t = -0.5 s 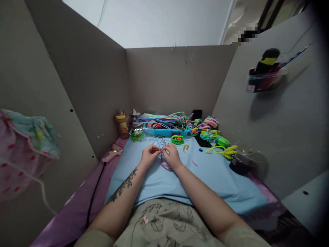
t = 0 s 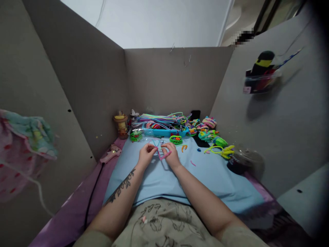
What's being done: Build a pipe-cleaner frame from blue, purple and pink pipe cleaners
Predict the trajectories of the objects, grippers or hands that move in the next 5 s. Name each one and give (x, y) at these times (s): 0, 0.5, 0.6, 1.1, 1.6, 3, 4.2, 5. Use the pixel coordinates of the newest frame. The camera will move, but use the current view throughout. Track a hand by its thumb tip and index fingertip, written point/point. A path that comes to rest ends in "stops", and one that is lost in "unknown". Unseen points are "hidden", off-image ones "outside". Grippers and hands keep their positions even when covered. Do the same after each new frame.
right hand: (164, 148)/(161, 148) (158, 152)/(157, 155) (160, 151)/(160, 154) (162, 148)/(160, 147) (162, 149)/(163, 151) (168, 147)/(166, 141) (161, 149)/(161, 150) (170, 146)/(168, 138)

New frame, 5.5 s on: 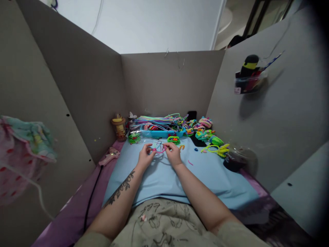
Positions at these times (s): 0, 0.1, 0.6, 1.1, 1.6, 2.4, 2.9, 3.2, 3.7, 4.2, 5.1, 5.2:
blue, purple and pink pipe-cleaner frame: (158, 150) (158, 150) (158, 150) (157, 150) (152, 146) (157, 149) (158, 150) (157, 150) (158, 152) (157, 150) (151, 143) (153, 145)
left hand: (156, 151)/(153, 145) (156, 151)/(153, 146) (156, 152)/(155, 148) (156, 151)/(154, 148) (151, 147)/(147, 145) (157, 150)/(154, 148) (158, 151)/(155, 150) (157, 151)/(154, 149) (157, 152)/(155, 150) (155, 151)/(153, 149) (149, 145)/(146, 144) (153, 147)/(149, 145)
right hand: (166, 146)/(162, 146) (164, 146)/(162, 146) (161, 150)/(163, 151) (158, 152)/(160, 149) (156, 159)/(154, 157) (160, 150)/(159, 150) (160, 149)/(159, 150) (159, 150)/(157, 150) (158, 152)/(157, 152) (158, 150)/(157, 151) (169, 145)/(164, 140) (161, 148)/(159, 146)

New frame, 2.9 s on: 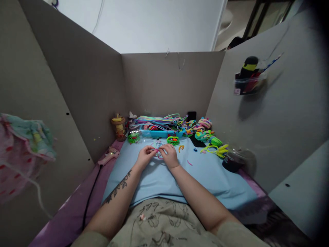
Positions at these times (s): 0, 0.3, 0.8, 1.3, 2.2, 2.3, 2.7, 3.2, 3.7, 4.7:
blue, purple and pink pipe-cleaner frame: (157, 150) (157, 150) (158, 152) (157, 150) (150, 143) (153, 145) (156, 148) stops
left hand: (157, 151)/(154, 150) (157, 151)/(154, 149) (156, 152)/(155, 150) (154, 151)/(153, 149) (149, 145)/(146, 144) (152, 147)/(149, 145) (155, 149)/(151, 146) (157, 152)/(153, 149) (153, 150)/(152, 145) (152, 149)/(150, 145)
right hand: (160, 149)/(158, 150) (158, 150)/(156, 150) (158, 151)/(156, 151) (158, 150)/(156, 151) (169, 145)/(164, 140) (160, 148)/(159, 146) (157, 151)/(156, 149) (160, 149)/(159, 152) (161, 148)/(160, 147) (161, 149)/(160, 152)

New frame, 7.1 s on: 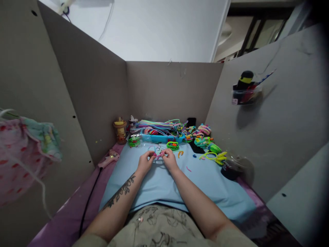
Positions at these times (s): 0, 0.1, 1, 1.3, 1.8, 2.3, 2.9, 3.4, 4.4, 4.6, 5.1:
blue, purple and pink pipe-cleaner frame: (157, 154) (158, 155) (156, 153) (156, 152) (154, 152) (154, 154) (156, 154) (156, 153) (153, 153) (151, 152) (154, 153)
left hand: (155, 156)/(155, 153) (155, 156)/(156, 153) (154, 154)/(154, 151) (154, 154)/(153, 151) (154, 152)/(151, 151) (153, 152)/(151, 151) (156, 154)/(154, 152) (156, 155)/(154, 153) (153, 152)/(149, 151) (149, 150)/(146, 149) (151, 153)/(147, 148)
right hand: (162, 154)/(161, 154) (162, 154)/(161, 154) (154, 158)/(157, 155) (157, 157)/(156, 153) (158, 154)/(156, 154) (157, 157)/(154, 158) (158, 153)/(157, 155) (158, 153)/(156, 154) (157, 154)/(156, 152) (156, 157)/(155, 157) (161, 154)/(159, 156)

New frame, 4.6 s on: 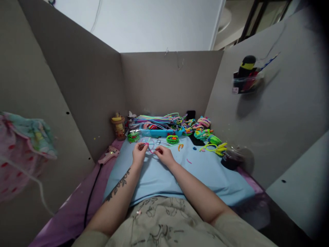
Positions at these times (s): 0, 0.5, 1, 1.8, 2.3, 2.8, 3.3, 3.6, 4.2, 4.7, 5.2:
blue, purple and pink pipe-cleaner frame: (150, 146) (153, 148) (154, 147) (156, 149) (157, 148) (156, 147) (155, 147) (158, 148) stops
left hand: (149, 144)/(145, 144) (151, 148)/(146, 143) (152, 147)/(147, 143) (155, 151)/(153, 146) (154, 150)/(153, 144) (156, 150)/(155, 149) (153, 148)/(152, 151) (155, 149)/(153, 153) (155, 149)/(153, 153) (153, 149)/(151, 145) (157, 153)/(156, 151)
right hand: (156, 151)/(155, 151) (160, 148)/(158, 150) (157, 149)/(157, 146) (157, 150)/(159, 148) (158, 148)/(160, 151) (157, 147)/(159, 149) (160, 147)/(160, 147) (166, 145)/(164, 141) (164, 146)/(162, 146) stops

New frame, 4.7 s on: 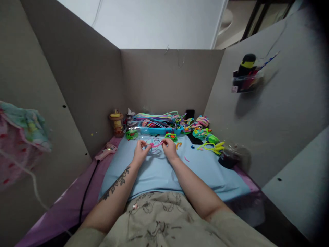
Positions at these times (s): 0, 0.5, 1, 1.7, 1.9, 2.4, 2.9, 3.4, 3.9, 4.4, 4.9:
left hand: (150, 146)/(149, 142) (155, 150)/(153, 148) (152, 149)/(152, 147) (153, 149)/(153, 149) (152, 149)/(151, 148) (149, 143)/(147, 143) (151, 145)/(150, 145) (154, 148)/(153, 148) stops
right hand: (163, 143)/(161, 143) (163, 144)/(160, 144) (161, 144)/(157, 144) (156, 148)/(158, 147) (156, 149)/(157, 146) (156, 152)/(154, 150) (156, 146)/(154, 145) stops

